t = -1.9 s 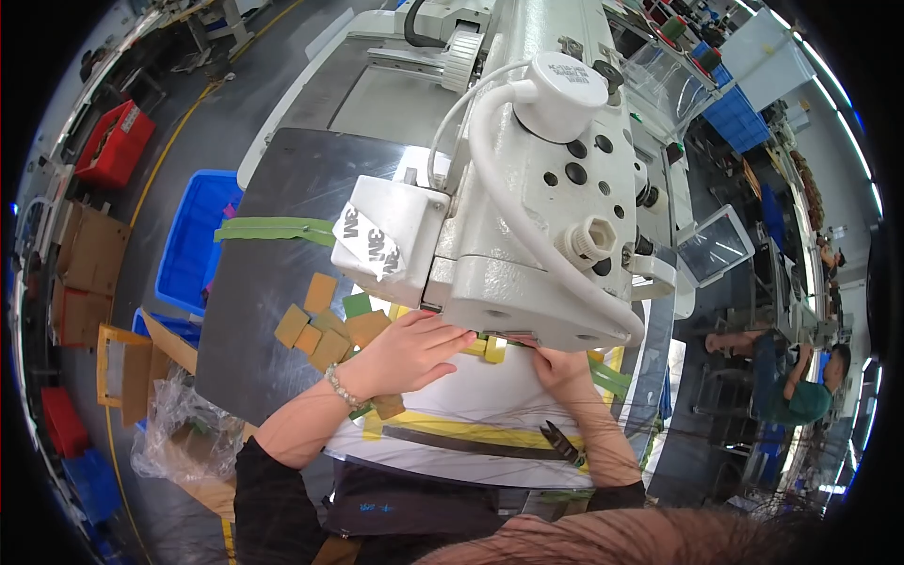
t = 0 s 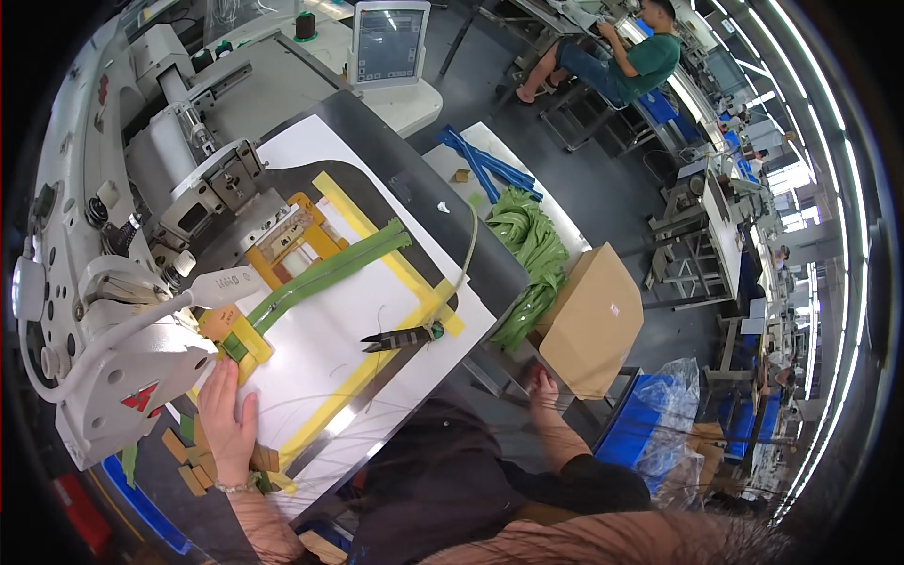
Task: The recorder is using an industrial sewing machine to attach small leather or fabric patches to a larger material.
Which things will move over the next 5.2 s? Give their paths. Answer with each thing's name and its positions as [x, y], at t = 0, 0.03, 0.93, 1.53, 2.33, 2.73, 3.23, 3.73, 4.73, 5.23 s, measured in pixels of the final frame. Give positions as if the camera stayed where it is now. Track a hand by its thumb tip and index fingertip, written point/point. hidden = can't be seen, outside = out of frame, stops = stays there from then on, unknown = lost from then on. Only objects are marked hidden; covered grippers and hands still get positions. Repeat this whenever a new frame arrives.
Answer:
green zipper with end patch: [322, 275] [322, 275] [322, 275] [383, 248] [391, 248] [401, 248] [397, 250] [396, 251] [394, 247] [378, 256]
left hand: [247, 399]/[230, 365] [246, 400]/[229, 366] [266, 395]/[242, 361] [274, 397]/[255, 369] [273, 394]/[259, 383] [271, 395]/[258, 385] [269, 395]/[258, 387] [269, 395]/[258, 393] [273, 394]/[260, 381] [262, 398]/[257, 383]
right hand: [539, 369]/[537, 370] [540, 365]/[538, 367] [331, 339]/[300, 332] [316, 302]/[297, 301] [324, 313]/[309, 303] [345, 310]/[314, 298] [338, 315]/[314, 305] [330, 300]/[306, 292] [321, 311]/[301, 310] [307, 339]/[282, 336]

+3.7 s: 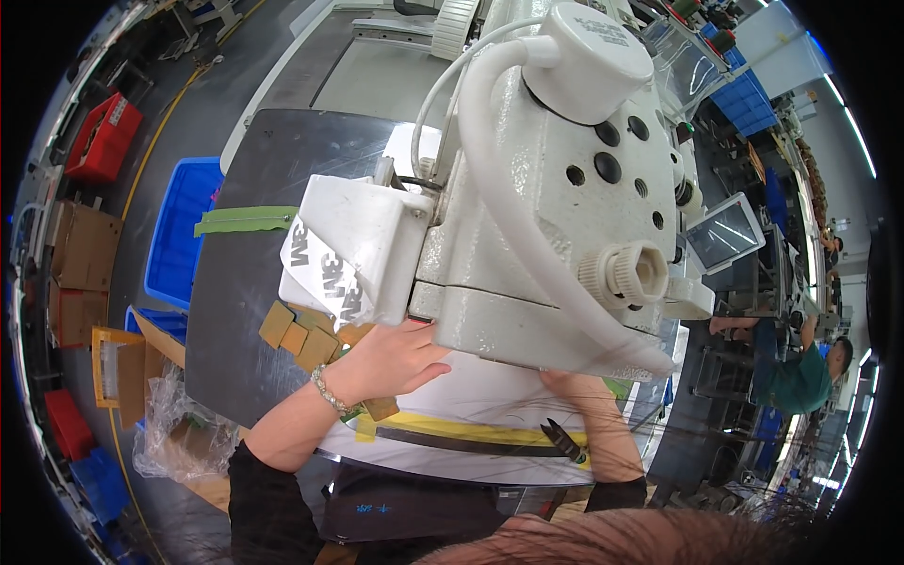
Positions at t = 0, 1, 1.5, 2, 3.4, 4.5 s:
green zipper with end patch: [617, 387] [620, 384] [606, 377] [592, 369] hidden hidden
left hand: [447, 368]/[439, 355] [447, 369]/[449, 349] [439, 363]/[447, 348] [423, 365]/[432, 351] [459, 385]/[457, 335] [468, 394]/[475, 343]
right hand: [546, 358]/[533, 329] [532, 356]/[524, 340] [514, 368]/[507, 347] [502, 361]/[503, 342] [523, 368]/[516, 348] [524, 359]/[511, 338]

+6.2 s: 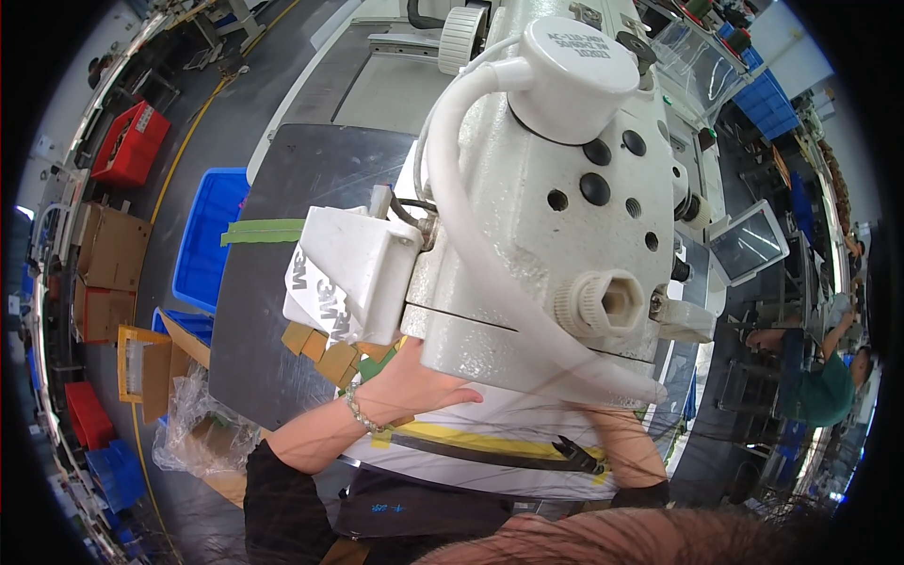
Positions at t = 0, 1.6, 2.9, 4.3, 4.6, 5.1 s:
left hand: [479, 403]/[495, 356] [484, 401]/[463, 351] [483, 414]/[486, 350] [460, 369]/[483, 333] [462, 365]/[484, 340] [467, 352]/[493, 338]

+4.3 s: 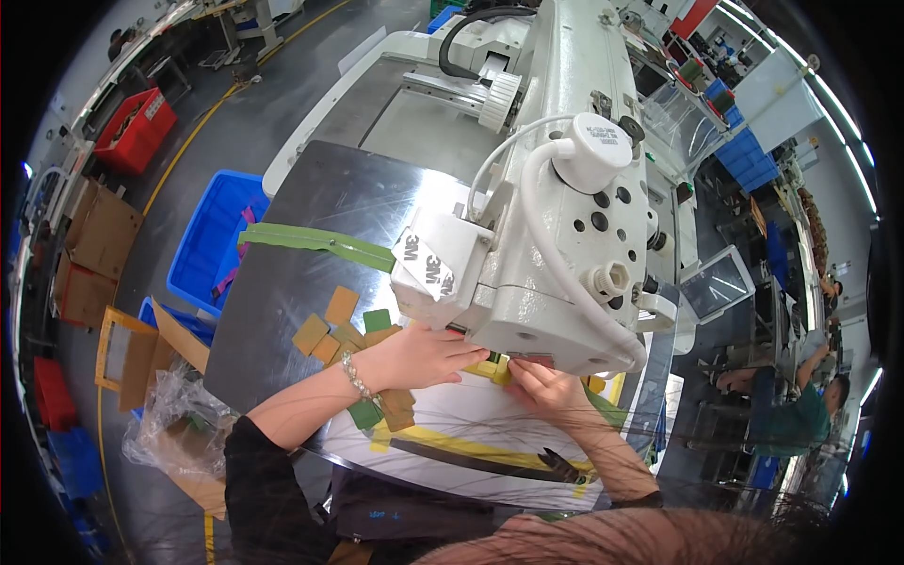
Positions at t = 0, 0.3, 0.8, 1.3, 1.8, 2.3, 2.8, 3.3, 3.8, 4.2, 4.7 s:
green zipper with end patch: [599, 404] [598, 405] [596, 404] [580, 391] [574, 384] [566, 378] stops
left hand: [455, 383]/[478, 352] [457, 380]/[478, 358] [463, 367]/[488, 355] [468, 366]/[489, 351] [462, 368]/[479, 340] [453, 369]/[479, 345] [453, 364]/[479, 347] [453, 364]/[474, 353] [468, 375]/[484, 343] stops
right hand: [516, 383]/[511, 362] [515, 386]/[513, 367] [516, 389]/[512, 369] [502, 382]/[503, 353] [497, 381]/[502, 354] stops

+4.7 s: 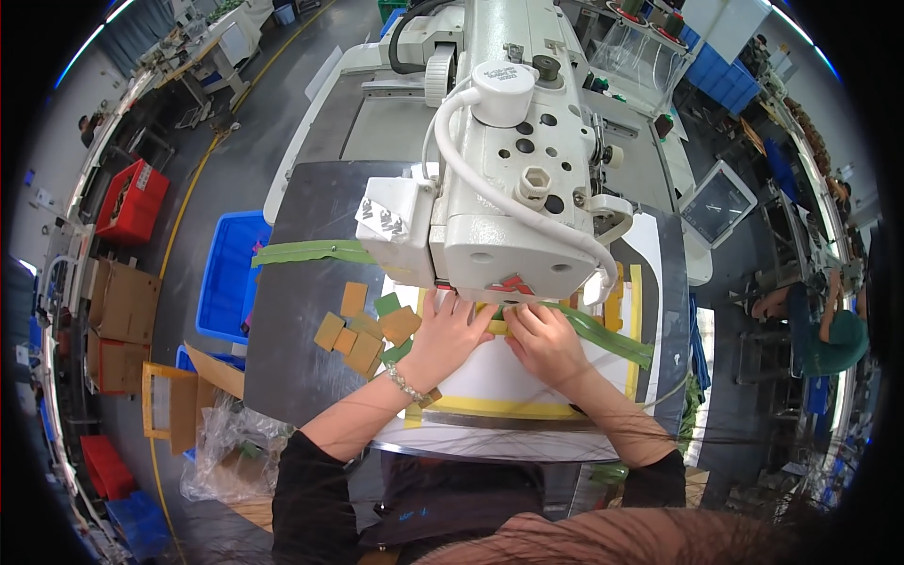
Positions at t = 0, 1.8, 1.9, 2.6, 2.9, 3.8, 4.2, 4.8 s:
green zipper with end patch: [579, 323] [583, 322] [583, 323] [573, 322] [577, 307] [590, 302] [598, 329] [554, 316]
left hand: [486, 337]/[493, 307] [481, 337]/[491, 308] [481, 337]/[491, 308] [467, 335]/[477, 304] [459, 320]/[448, 298] [481, 314]/[472, 288] [486, 336]/[469, 289] [486, 340]/[464, 298]
right hand: [513, 341]/[510, 310] [515, 339]/[512, 315] [515, 339]/[511, 315] [503, 337]/[504, 319] [510, 326]/[515, 315] [521, 319]/[525, 305] [525, 338]/[526, 320] [526, 284]/[530, 253]

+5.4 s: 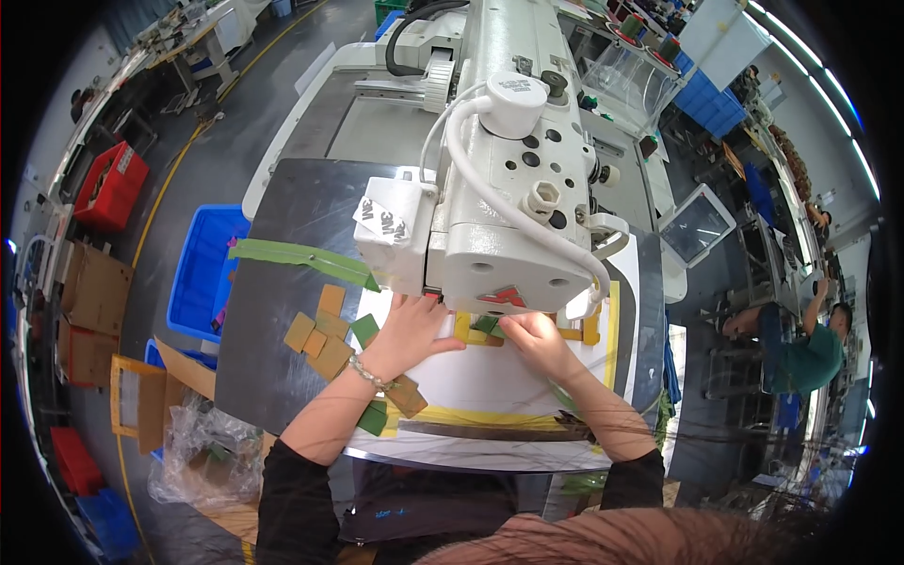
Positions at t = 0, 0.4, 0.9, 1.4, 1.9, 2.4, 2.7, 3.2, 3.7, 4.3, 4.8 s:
green zipper with end patch: [551, 379] [552, 383] [582, 391] [535, 401] [457, 422] [474, 421] [470, 422] [472, 415] [473, 414] stops
green zipper: [312, 258] [323, 268] [337, 279] [358, 295] stops
left hand: [461, 347]/[455, 296] [460, 345]/[458, 312] [469, 351]/[479, 326] [469, 342]/[461, 329] [475, 393]/[473, 394] [484, 401]/[467, 399] [481, 403]/[467, 398] [478, 399]/[476, 386] [476, 397]/[477, 381] [478, 389]/[472, 392] [476, 389]/[468, 382]
right hand: [502, 322]/[506, 340] [514, 355]/[527, 369] [561, 376]/[579, 387] [523, 390]/[529, 394] [465, 456]/[446, 430] [494, 330]/[488, 315] [494, 344]/[493, 345] [499, 358]/[501, 371] [504, 351]/[505, 373] [512, 346]/[514, 372] [510, 345]/[513, 369]

